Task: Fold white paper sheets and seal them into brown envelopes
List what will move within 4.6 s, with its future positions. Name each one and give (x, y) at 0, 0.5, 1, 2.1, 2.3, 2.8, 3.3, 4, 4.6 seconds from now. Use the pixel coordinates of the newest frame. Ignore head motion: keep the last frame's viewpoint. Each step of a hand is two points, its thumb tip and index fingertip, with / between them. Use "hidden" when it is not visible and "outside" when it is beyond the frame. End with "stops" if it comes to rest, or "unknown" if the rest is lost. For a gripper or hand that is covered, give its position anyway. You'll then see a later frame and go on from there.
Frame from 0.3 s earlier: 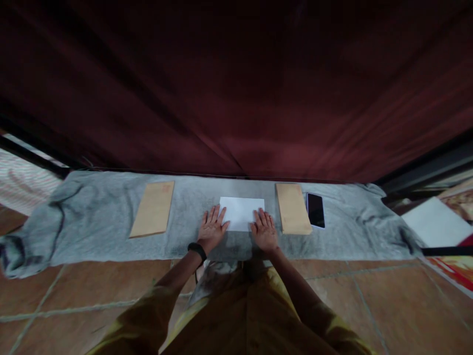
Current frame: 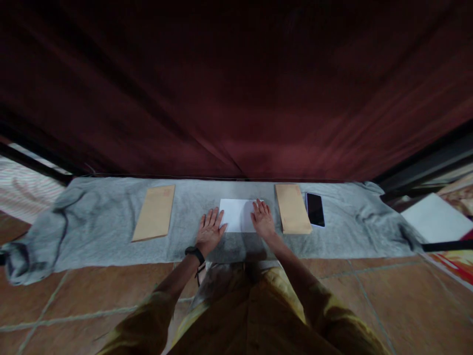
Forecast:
white paper sheet: (242, 215) (243, 219) (246, 215) (239, 223) stops
left hand: (225, 226)/(223, 212) (223, 226)/(220, 213) (213, 232)/(214, 216) (241, 233)/(241, 219) (239, 229)/(240, 216) (233, 218)/(229, 205) (247, 218)/(250, 208) (229, 242)/(233, 227) (228, 254)/(237, 245)
right hand: (253, 214)/(253, 204) (254, 209)/(252, 206) (257, 224)/(257, 227) (248, 230)/(247, 220) (244, 232)/(244, 221) (244, 234)/(245, 221) (244, 234)/(246, 221) (244, 233)/(245, 220) (250, 250)/(248, 235)

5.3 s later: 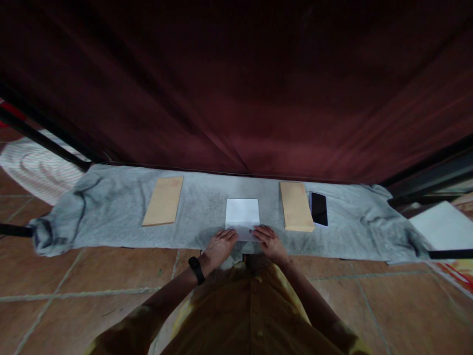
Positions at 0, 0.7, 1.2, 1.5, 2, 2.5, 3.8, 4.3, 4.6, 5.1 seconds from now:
left hand: (231, 243)/(239, 239) (228, 222)/(229, 227) (228, 215)/(226, 217) (229, 213)/(226, 215) (229, 211)/(226, 214) (229, 210)/(226, 213) (230, 210)/(227, 209) stops
right hand: (258, 242)/(250, 234) (258, 220)/(256, 226) (258, 217)/(258, 219) (258, 214)/(259, 216) (257, 212)/(259, 213) stops

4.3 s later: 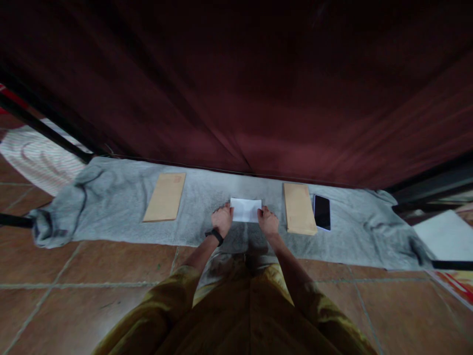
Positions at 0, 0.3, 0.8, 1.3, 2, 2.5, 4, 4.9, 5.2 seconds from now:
left hand: (232, 209)/(228, 209) (232, 209)/(228, 209) (231, 211)/(230, 208) (238, 222)/(246, 212) (245, 224)/(246, 212) (247, 227)/(247, 212) (244, 218)/(245, 205) (236, 227)/(242, 219) (234, 224)/(242, 218)
right hand: (260, 211)/(262, 213) (260, 211)/(262, 213) (260, 212)/(262, 213) (259, 212)/(262, 212) (260, 211)/(262, 212) (259, 211)/(262, 210) (251, 218)/(256, 206) stops

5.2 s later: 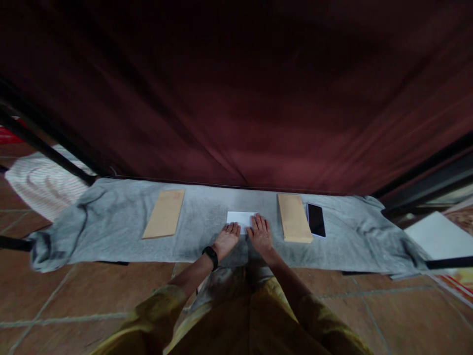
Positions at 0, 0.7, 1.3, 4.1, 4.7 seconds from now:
white paper sheet: (242, 223) (240, 227) (242, 231) stops
brown envelope with red print: (164, 214) (164, 214) (164, 214) (185, 230) (189, 229)
left hand: (233, 236)/(240, 230) (227, 215)/(224, 207) (228, 230)/(230, 230) (203, 237)/(196, 241) (203, 244)/(199, 251)
right hand: (249, 230)/(252, 218) (251, 223)/(249, 229) (238, 233)/(237, 222) (250, 243)/(253, 229) (250, 243)/(253, 230)

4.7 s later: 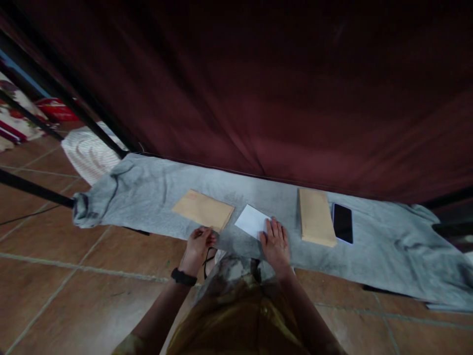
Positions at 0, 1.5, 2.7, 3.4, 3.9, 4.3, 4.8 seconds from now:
left hand: (215, 227)/(210, 233) (255, 226)/(255, 212) (256, 231)/(269, 222) (254, 237)/(256, 227) (252, 240)/(256, 226) stops
right hand: (263, 235)/(268, 221) (262, 233)/(262, 221) (274, 230)/(266, 228) (273, 243)/(267, 234) (254, 225)/(254, 216) (255, 227)/(259, 216) (265, 231)/(273, 219)

